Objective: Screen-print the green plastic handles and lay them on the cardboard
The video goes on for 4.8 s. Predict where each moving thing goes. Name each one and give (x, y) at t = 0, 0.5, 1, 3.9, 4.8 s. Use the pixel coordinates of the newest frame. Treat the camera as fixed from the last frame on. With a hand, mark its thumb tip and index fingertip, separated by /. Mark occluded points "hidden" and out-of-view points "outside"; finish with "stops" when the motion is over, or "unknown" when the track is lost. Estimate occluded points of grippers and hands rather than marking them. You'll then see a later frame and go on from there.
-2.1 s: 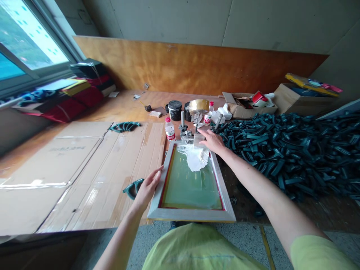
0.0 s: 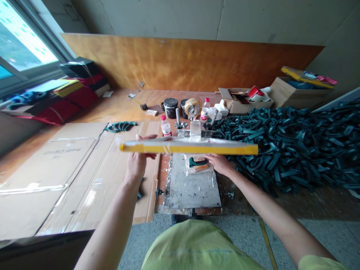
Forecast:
screen printing frame: (190, 146) (188, 178) (188, 178) (189, 168) (187, 178)
small squeegee: (195, 130) (196, 145) (194, 156) (194, 133) (194, 157)
green plastic handle: (197, 162) hidden hidden (111, 203) (111, 203)
left hand: (141, 140)/(154, 148) (165, 180)/(162, 172) (164, 179)/(163, 173) (145, 155)/(157, 157) (164, 179)/(163, 173)
right hand: (211, 159)/(205, 155) (196, 151)/(195, 148) (199, 159)/(196, 161) unknown

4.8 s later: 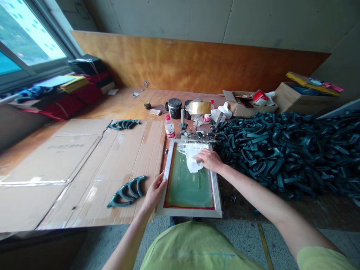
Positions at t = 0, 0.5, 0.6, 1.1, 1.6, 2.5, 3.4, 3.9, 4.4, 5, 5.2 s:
screen printing frame: (191, 179) (191, 180) (191, 180) (204, 129) (204, 129) (204, 129) (204, 129) (204, 129) (195, 173) (191, 180) (191, 180)
small squeegee: (199, 158) (198, 141) (198, 138) hidden hidden hidden (199, 133) (199, 133) (199, 133) (198, 154) (204, 163)
green plastic handle: (140, 185) (140, 185) (140, 185) (140, 185) (140, 185) (140, 184) (129, 134) stops
green plastic handle: (133, 189) (133, 189) (133, 189) (133, 189) (133, 189) (133, 188) (123, 135) stops
green plastic handle: (125, 194) (125, 194) (125, 194) (125, 194) (125, 194) (125, 192) (116, 134) (118, 137) stops
green plastic handle: (116, 202) (116, 202) (116, 202) (116, 202) (116, 202) (117, 200) (109, 135) (113, 138) stops
green plastic handle: hidden hidden hidden (198, 164) (116, 202) (109, 209) (105, 138) stops
green plastic handle: hidden hidden hidden hidden (232, 165) (209, 162) (194, 160) (188, 159) hidden hidden hidden
left hand: (167, 179)/(166, 173) (164, 176)/(163, 169) (159, 169)/(164, 165) (160, 140)/(167, 141) (131, 197)/(143, 199) (139, 188)/(128, 194) (130, 139)/(123, 139) (143, 136)/(143, 134) (152, 159)/(163, 162) (166, 181)/(164, 173) (166, 182)/(164, 175)
right hand: (203, 161)/(199, 163) (199, 145)/(195, 133) (204, 138)/(203, 129) (204, 167)/(203, 163) (227, 170)/(227, 168) (210, 166)/(210, 167) unknown

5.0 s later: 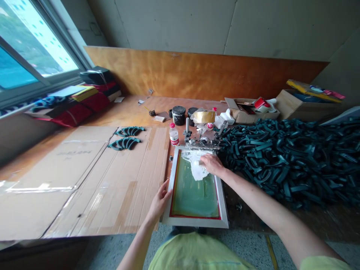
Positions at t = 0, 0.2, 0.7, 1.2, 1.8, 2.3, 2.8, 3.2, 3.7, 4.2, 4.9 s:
screen printing frame: (196, 187) (196, 188) (196, 188) (206, 155) (199, 138) (199, 138) (199, 185) (196, 188) (196, 188) (198, 189) (207, 140)
small squeegee: (202, 162) (209, 171) (205, 162) (206, 142) (206, 142) (206, 142) (206, 142) (204, 154) (208, 167) (203, 150) hidden
green plastic handle: hidden hidden hidden (206, 173) (160, 190) (147, 196) stops
green plastic handle: hidden hidden hidden hidden hidden (205, 171) hidden hidden hidden hidden (186, 183)
left hand: (171, 189)/(168, 181) (171, 189)/(169, 182) (171, 189)/(169, 182) (158, 146)/(167, 148) (161, 187)/(162, 199) (156, 160)/(159, 165) (161, 170)/(167, 170) (172, 186)/(168, 180) (172, 186)/(170, 181) (170, 183)/(168, 176) (186, 181)/(192, 187)
right hand: (204, 164)/(203, 164) (210, 171)/(207, 174) (203, 165)/(199, 161) unknown

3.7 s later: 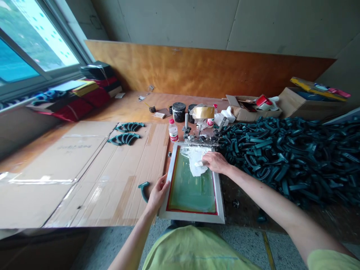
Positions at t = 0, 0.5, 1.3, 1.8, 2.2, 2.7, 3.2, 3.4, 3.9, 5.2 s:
screen printing frame: (193, 184) (194, 184) (203, 133) (203, 133) (203, 133) (206, 133) (196, 174) (194, 183) (193, 183) (202, 133)
small squeegee: (205, 162) (201, 145) hidden hidden hidden hidden (200, 144) (200, 150) (203, 161) hidden
green plastic handle: hidden hidden (184, 178) (159, 187) (136, 196) stops
green plastic handle: hidden hidden hidden hidden (216, 169) (199, 167) hidden hidden hidden (183, 181)
left hand: (169, 181)/(168, 176) (167, 178)/(166, 171) (184, 176)/(190, 183) unknown
right hand: (207, 164)/(205, 166) (201, 148)/(198, 136) (193, 183)/(193, 182) unknown

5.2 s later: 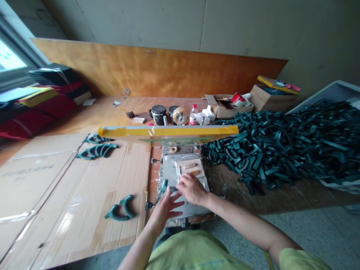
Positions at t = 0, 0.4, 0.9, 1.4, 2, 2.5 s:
screen printing frame: (173, 136) (173, 136) (173, 136) (178, 179) (178, 187) (178, 187)
small squeegee: hidden hidden hidden (183, 140) (186, 164) (189, 174)
green plastic handle: (168, 187) (100, 232) (103, 221) stops
green plastic handle: hidden (242, 136) (190, 168) hidden hidden hidden
left hand: (170, 185)/(176, 189) (109, 223)/(113, 229) (127, 167)/(132, 172) (133, 175)/(146, 174) (153, 194)/(153, 188) (153, 193)/(153, 189)
right hand: (178, 189)/(178, 187) (236, 139)/(231, 140) (193, 169)/(191, 168) (202, 157)/(197, 151) (189, 163)/(186, 165) (190, 171)/(187, 173)

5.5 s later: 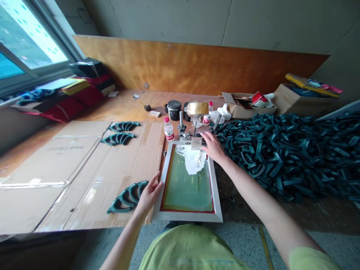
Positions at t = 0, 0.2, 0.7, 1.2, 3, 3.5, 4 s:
screen printing frame: (189, 182) (189, 183) (189, 182) (188, 184) (208, 133) stops
small squeegee: (196, 143) (197, 149) (197, 161) (197, 141) hidden hidden (203, 130)
green plastic handle: (142, 187) (142, 187) (142, 187) (142, 187) (142, 187) (140, 188) (118, 155)
green plastic handle: (134, 192) (134, 192) (134, 192) (134, 192) (134, 192) (130, 191) (107, 154)
green plastic handle: (125, 198) (125, 198) (125, 198) (125, 198) (125, 198) (120, 197) (98, 154)
green plastic handle: (116, 207) (116, 207) (116, 207) (116, 207) (116, 207) (113, 205) (94, 158)
green plastic handle: hidden hidden hidden hidden hidden (108, 215) (92, 164)
green plastic handle: hidden hidden hidden hidden (227, 156) (197, 166) (198, 167)
left hand: (163, 182)/(160, 174) (165, 183)/(162, 176) (164, 182)/(163, 177) (156, 173)/(160, 169) unknown
right hand: (203, 146)/(202, 136) (196, 153)/(196, 150) (201, 162)/(197, 164) (199, 143)/(195, 131) (228, 157)/(226, 156) (205, 167)/(199, 167) (208, 168)/(200, 167)

